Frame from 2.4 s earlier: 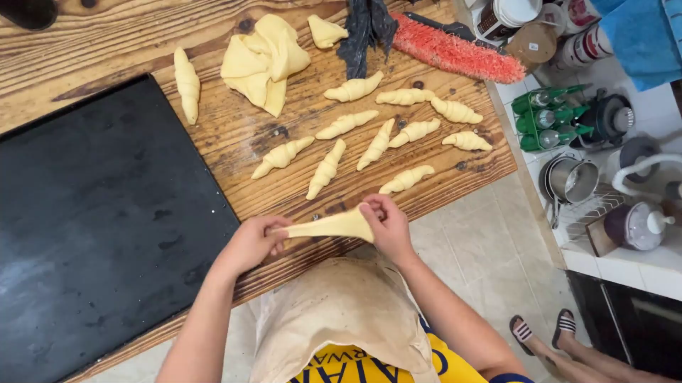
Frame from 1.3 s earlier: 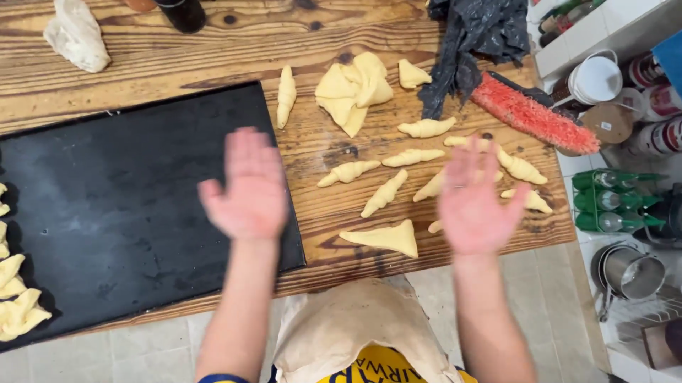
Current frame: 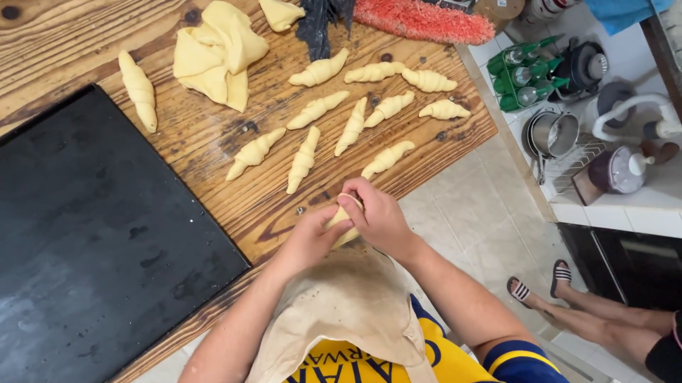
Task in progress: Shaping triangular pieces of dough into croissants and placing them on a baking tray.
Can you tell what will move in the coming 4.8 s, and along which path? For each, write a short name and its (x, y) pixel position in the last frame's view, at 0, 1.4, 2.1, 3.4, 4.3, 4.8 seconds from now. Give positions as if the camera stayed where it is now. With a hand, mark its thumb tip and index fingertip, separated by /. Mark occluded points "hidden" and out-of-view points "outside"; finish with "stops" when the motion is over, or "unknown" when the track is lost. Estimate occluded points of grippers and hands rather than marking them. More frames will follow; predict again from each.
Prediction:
dough triangle rolled into a croissant: (343, 221) (280, 252) (268, 240) (285, 213) (274, 200) (296, 211)
left hand: (357, 224)/(352, 228) (286, 260)/(290, 247) (252, 258)/(260, 245) (294, 248)/(292, 232) (274, 207)/(247, 187) (282, 212)/(273, 183)
right hand: (339, 198)/(344, 192) (287, 178)/(278, 155) (283, 208)/(260, 214) (311, 226)/(302, 213) (285, 207)/(276, 168) (321, 227)/(308, 222)

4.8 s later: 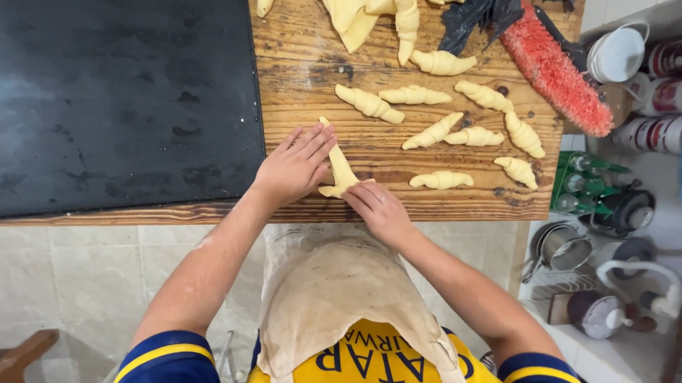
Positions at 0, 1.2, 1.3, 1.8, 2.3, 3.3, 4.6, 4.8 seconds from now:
dough triangle rolled into a croissant: (342, 176) (337, 172) (338, 178) (336, 173) (357, 191) (345, 186) (327, 131) (295, 55)
left hand: (327, 169)/(337, 138) (333, 174)/(333, 140) (335, 179)/(342, 148) (324, 158)/(333, 131) (334, 179)/(341, 153) (330, 172)/(333, 144) (315, 147)/(314, 123) (295, 85)/(283, 30)
right hand: (353, 203)/(344, 193) (336, 196)/(334, 160) (345, 184)/(338, 170) (322, 185)/(325, 144) (363, 204)/(355, 195) (344, 213)/(341, 177) outside outside

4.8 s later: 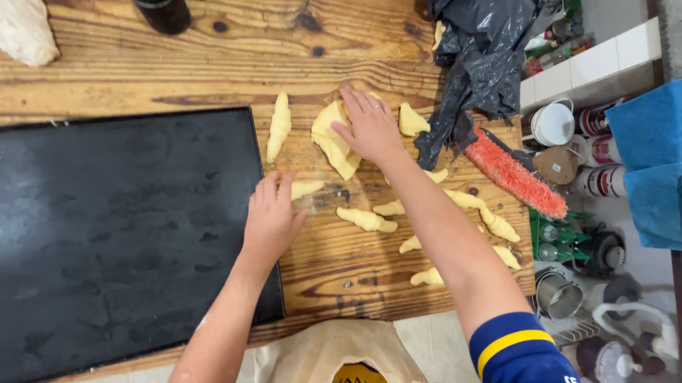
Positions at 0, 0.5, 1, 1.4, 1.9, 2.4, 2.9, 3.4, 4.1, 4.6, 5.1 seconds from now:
dough triangle rolled into a croissant: (327, 122) (329, 121) (328, 139) (372, 216) (404, 287) (434, 353) (475, 341) (476, 343) (357, 270) (365, 304) (348, 269)
left hand: (305, 215)/(294, 176) (315, 215)/(319, 198) (331, 177)/(309, 138) (355, 222)/(357, 199) (378, 274)/(386, 267) (423, 339)/(425, 326) (389, 350)/(391, 342) (369, 353)/(374, 346) (346, 295)/(352, 280) (366, 345)/(369, 321) (342, 260)/(341, 232)
right hand: (335, 128)/(342, 92) (318, 110)/(323, 89) (342, 165)/(326, 147) (396, 213)/(409, 190) (398, 267)/(385, 258) (429, 315)/(422, 311) (512, 300)/(506, 296) (518, 299)/(513, 298) (373, 292)/(367, 287) (373, 339)/(366, 317) (349, 278)/(345, 265)

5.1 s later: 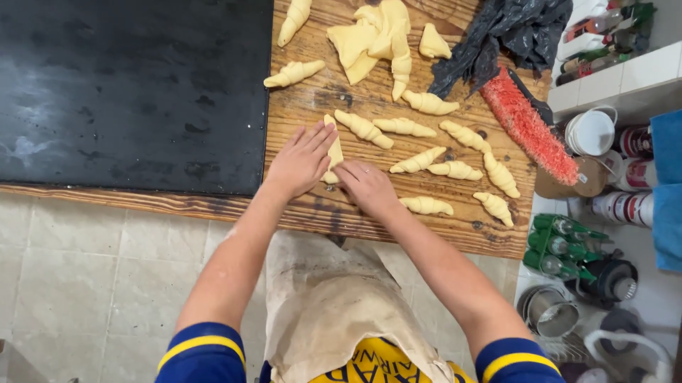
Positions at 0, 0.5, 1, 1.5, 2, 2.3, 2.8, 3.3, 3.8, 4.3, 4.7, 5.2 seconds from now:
dough triangle rolled into a croissant: (334, 162) (318, 166) (348, 190) (335, 156) (328, 163) (329, 121) (331, 124) (337, 120) (312, 133) outside outside outside
left hand: (331, 159)/(337, 132) (319, 143)/(325, 117) (331, 166)/(340, 138) (330, 159)/(336, 128) (296, 116)/(301, 98) (262, 121)/(276, 110) (311, 144)/(302, 129) (330, 135)/(311, 128) (314, 144)/(296, 109) (247, 107)/(258, 112) (233, 115)/(245, 123) (258, 112)/(265, 115)
right hand: (334, 185)/(334, 169) (315, 151)/(332, 116) (355, 215)/(349, 198) (332, 178)/(336, 145) (322, 164)/(335, 127) (315, 68)/(330, 41) (326, 146)/(343, 121) (344, 141)/(342, 125) (316, 117)/(291, 103) outside (384, 5)/outside (380, 15)/outside

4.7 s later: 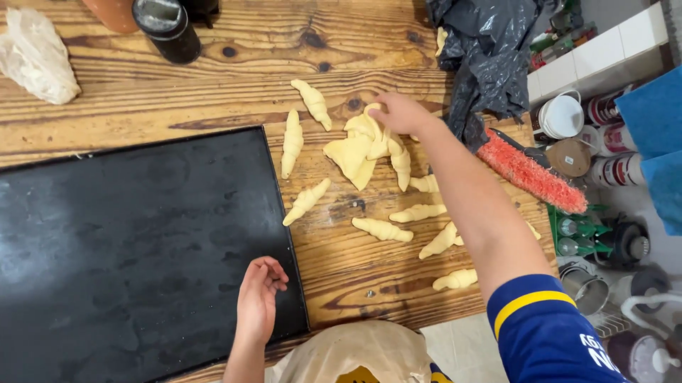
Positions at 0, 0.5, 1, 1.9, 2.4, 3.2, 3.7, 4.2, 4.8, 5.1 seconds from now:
dough triangle rolled into a croissant: (374, 117) (377, 120) (404, 129) (388, 255) (368, 296) (390, 314) (422, 299) (400, 305) (416, 297) (443, 301)
left hand: (262, 264)/(275, 267) (286, 254)/(293, 253) (307, 255)/(307, 252) (387, 251)/(393, 233) (385, 307)/(381, 297) (387, 335)/(386, 326) (382, 317)/(384, 303) (352, 313)/(355, 310) (337, 309)/(336, 304) (364, 313)/(365, 306)
right hand: (370, 112)/(374, 98) (371, 126)/(381, 105) (424, 136)/(408, 133) (387, 289)/(392, 254) (388, 301)/(382, 279) (402, 293)/(407, 288) (480, 280)/(466, 271) (443, 297)/(436, 280) (470, 287)/(459, 272) (498, 288)/(486, 278)

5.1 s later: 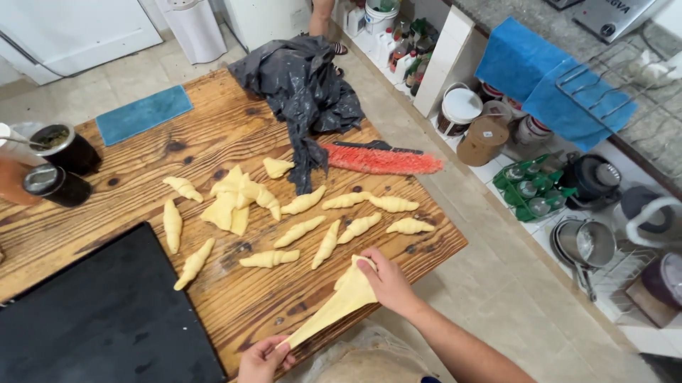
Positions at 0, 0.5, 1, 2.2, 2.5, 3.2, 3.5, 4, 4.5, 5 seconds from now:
dough triangle rolled into a croissant: (343, 299) (333, 315) (310, 334) (266, 321) (256, 315) (259, 326) (285, 320) (248, 327) (280, 320) (227, 309)
left hand: (287, 343)/(290, 338) (225, 314)/(223, 305) (299, 351)/(314, 338) (294, 357)/(270, 341) (243, 326)/(220, 319) (228, 329)/(220, 312) (264, 327)/(248, 307) (219, 332)/(216, 312) (252, 325)/(247, 305) outside/(177, 378)
right hand: (358, 262)/(357, 259) (332, 294)/(329, 291) (309, 308)/(307, 309) (303, 351)/(280, 330) (264, 321)/(243, 299) (252, 345)/(227, 315) (294, 324)/(282, 323) (236, 333)/(217, 303) (292, 350)/(269, 328) (192, 290)/(183, 267)

